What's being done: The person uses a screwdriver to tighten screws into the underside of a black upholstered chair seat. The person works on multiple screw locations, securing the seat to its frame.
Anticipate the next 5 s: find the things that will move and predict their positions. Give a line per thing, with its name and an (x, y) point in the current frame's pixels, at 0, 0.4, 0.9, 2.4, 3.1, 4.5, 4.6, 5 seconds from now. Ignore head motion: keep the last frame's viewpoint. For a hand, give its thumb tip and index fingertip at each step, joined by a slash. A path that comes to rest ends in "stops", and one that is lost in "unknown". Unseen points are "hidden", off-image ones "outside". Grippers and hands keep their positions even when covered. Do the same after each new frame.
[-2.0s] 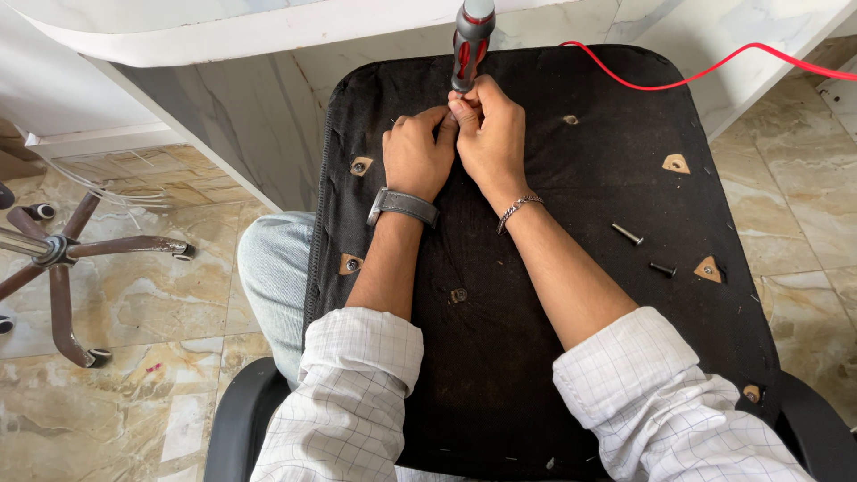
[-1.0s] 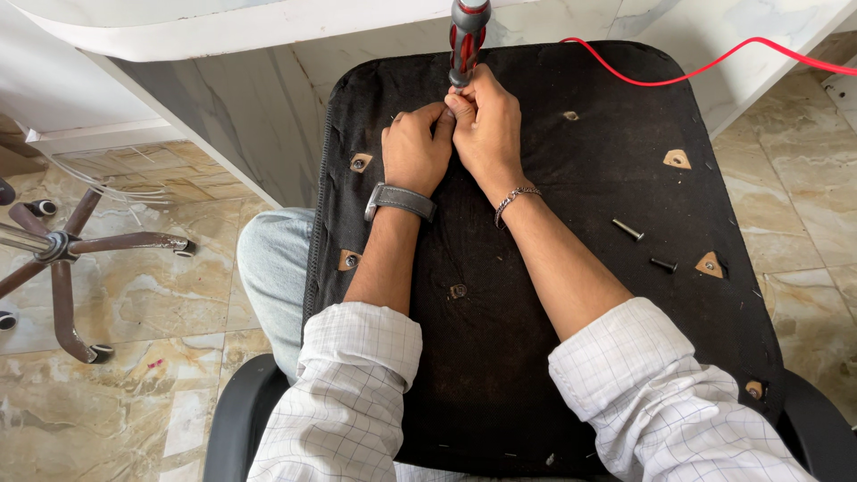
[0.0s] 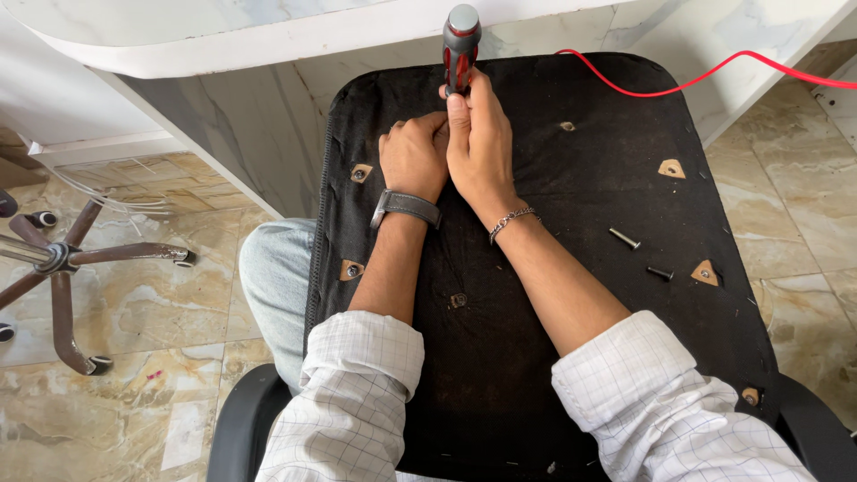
red and grey screwdriver: (458, 70) (456, 65) (470, 74) (456, 91) (451, 78) (466, 84) (470, 81) (460, 77)
left hand: (365, 102)/(368, 82) (371, 92)/(373, 74) (356, 108)/(364, 81) (356, 121)/(366, 95) (347, 103)/(352, 77) (360, 103)/(367, 85) (366, 98)/(368, 83) (358, 108)/(363, 84)
right hand: (501, 36)/(504, 7) (488, 36)/(475, 12) (497, 28)/(503, 8) (510, 66)/(521, 38) (516, 63)/(521, 47) (494, 46)/(494, 26) (500, 41)/(503, 29) (487, 48)/(494, 27)

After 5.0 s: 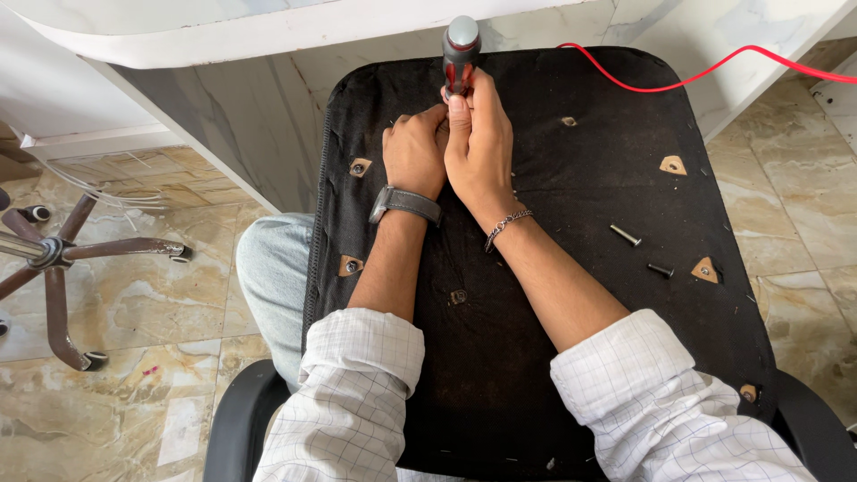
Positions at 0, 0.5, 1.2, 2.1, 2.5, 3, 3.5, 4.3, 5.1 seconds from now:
red and grey screwdriver: (458, 72) (457, 78) (449, 67) (480, 57) (462, 57) (488, 62) (500, 61) (538, 71) (681, 120)
left hand: (355, 104)/(360, 79) (377, 88)/(368, 74) (373, 84)/(369, 69) (386, 87)/(384, 69) (387, 78)/(384, 59) (369, 96)/(376, 74) (363, 128)/(374, 94) (475, 79)/(476, 60) (478, 81)/(480, 63)
right hand: (485, 44)/(492, 21) (488, 42)/(502, 21) (496, 29)/outside (499, 25)/(520, 8) (512, 48)/(512, 24) (537, 49)/(555, 33) (561, 46)/(564, 13) (597, 77)/(584, 38) (634, 135)/(688, 111)

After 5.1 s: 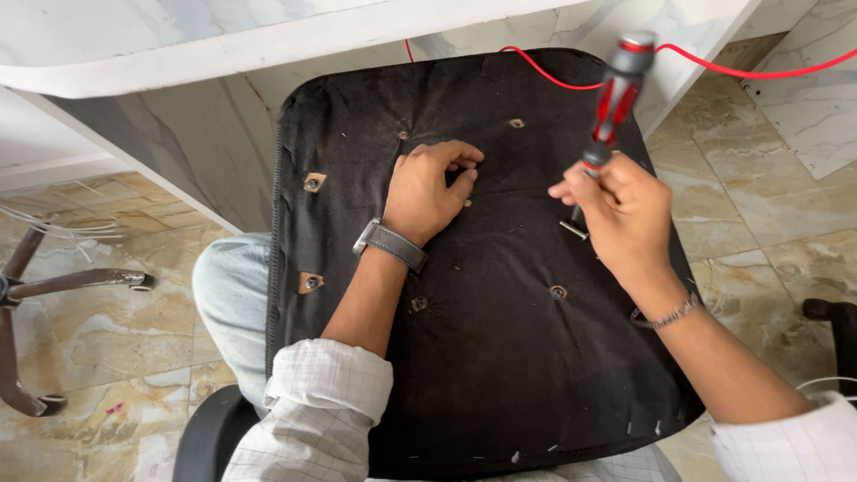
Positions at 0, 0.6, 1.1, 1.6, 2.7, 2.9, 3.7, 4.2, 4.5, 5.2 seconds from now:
red and grey screwdriver: (609, 120) (690, 191) (724, 170) (693, 166) (714, 129) (715, 133) (455, 156) (550, 176) (550, 176) (556, 161)
black upholstered chair seat: (475, 250) (475, 250) (475, 250) (475, 250) (485, 252) (471, 257) (359, 268) stops
silver bolt: (573, 229) (579, 233) (527, 206) (515, 190) hidden hidden (428, 193) (502, 171) (515, 186) (492, 166)
left hand: (410, 95)/(404, 80) (530, 142)/(529, 114) (461, 141)/(461, 138) (465, 137)/(465, 117) (320, 186)/(293, 167) (266, 169)/(258, 145) (402, 152)/(390, 137) (446, 97)/(452, 67) (443, 130)/(447, 108) (465, 133)/(450, 115)
right hand: (570, 136)/(611, 113) (686, 144)/(691, 125) (674, 142)/(697, 123) (671, 126)/(670, 98) (692, 114)/(702, 90) (695, 118)/(691, 95) (530, 161)/(535, 132) (529, 153)/(547, 139) (553, 161)/(569, 149) (560, 180)/(569, 154)

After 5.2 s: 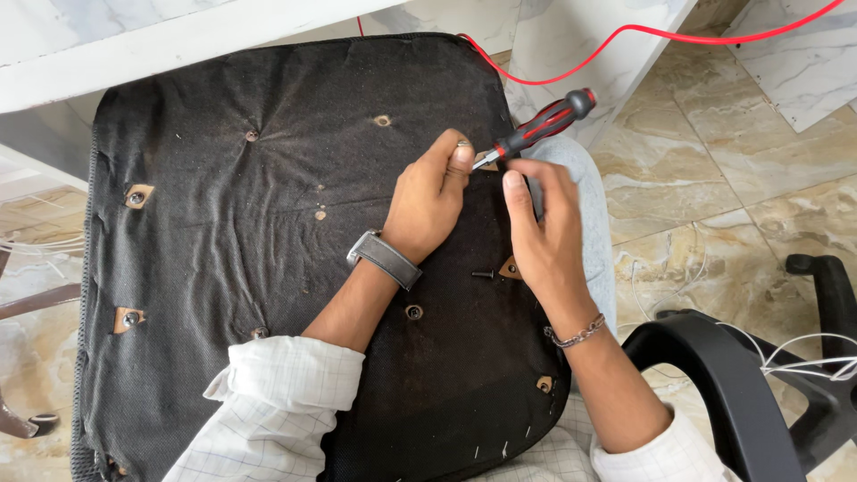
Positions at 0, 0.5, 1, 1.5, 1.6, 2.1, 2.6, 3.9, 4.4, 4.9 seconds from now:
red and grey screwdriver: (528, 135) (623, 156) (614, 123) (607, 127) (601, 125) (568, 131) (566, 126) (523, 81) (512, 89) (509, 86)
silver bolt: (462, 145) (469, 142) (488, 145) (493, 155) (489, 157) (478, 156) (478, 162) hidden hidden hidden
left hand: (431, 111)/(408, 93) (406, 79)/(381, 58) (437, 78)/(425, 65) (425, 84)/(416, 55) (430, 84)/(414, 56) (457, 84)/(421, 67) (441, 85)/(411, 70) (435, 89)/(415, 66) (406, 87)/(383, 62) (421, 90)/(403, 68)
right hand: (536, 154)/(541, 126) (522, 133)/(546, 116) (538, 96)/(555, 85) (557, 82)/(563, 65) (558, 86)/(563, 65) (538, 91)/(543, 75) (541, 87)/(558, 72) (535, 80)/(538, 60) (546, 77)/(528, 58) (538, 82)/(535, 58)

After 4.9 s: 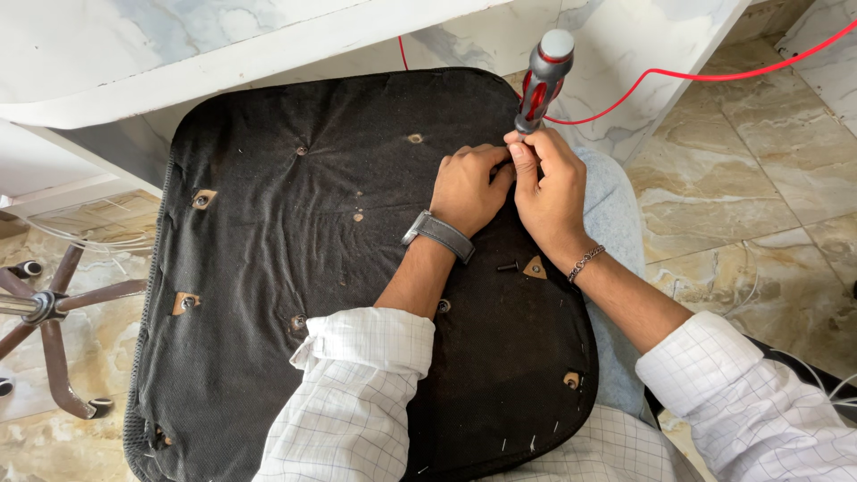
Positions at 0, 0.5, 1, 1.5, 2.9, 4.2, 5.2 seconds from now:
red and grey screwdriver: (534, 99) (531, 108) (548, 86) (547, 132) (535, 113) (543, 117) (565, 104)
left hand: (453, 104)/(437, 83) (439, 101)/(428, 79) (472, 100)/(456, 83) (472, 103)/(457, 90) (442, 102)/(431, 80) (463, 101)/(446, 88) (481, 99)/(455, 83)
right hand: (564, 96)/(559, 73) (565, 96)/(564, 71) (546, 96)/(558, 79) (570, 100)/(572, 76) (571, 106)/(564, 74) (584, 96)/(576, 70) (589, 103)/(578, 66)

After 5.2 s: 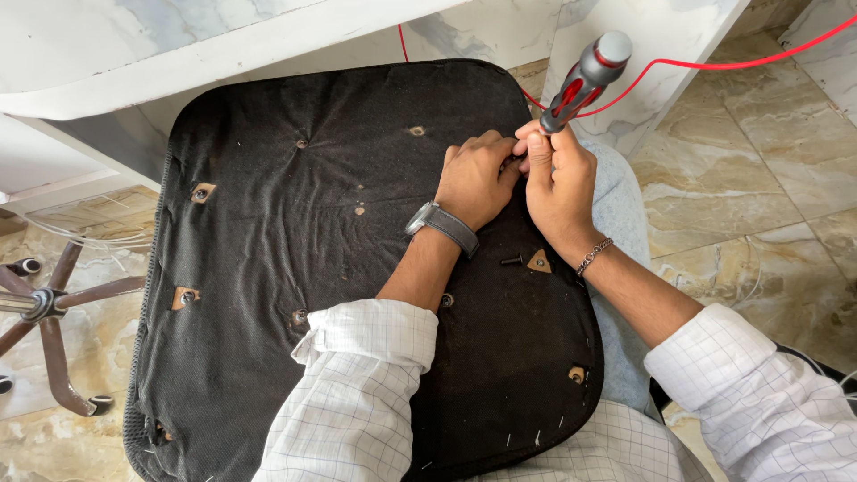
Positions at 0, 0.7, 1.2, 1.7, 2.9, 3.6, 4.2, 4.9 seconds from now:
red and grey screwdriver: (569, 98) (552, 99) (560, 103) (555, 101) (550, 100) (560, 102) (559, 92) (570, 108)

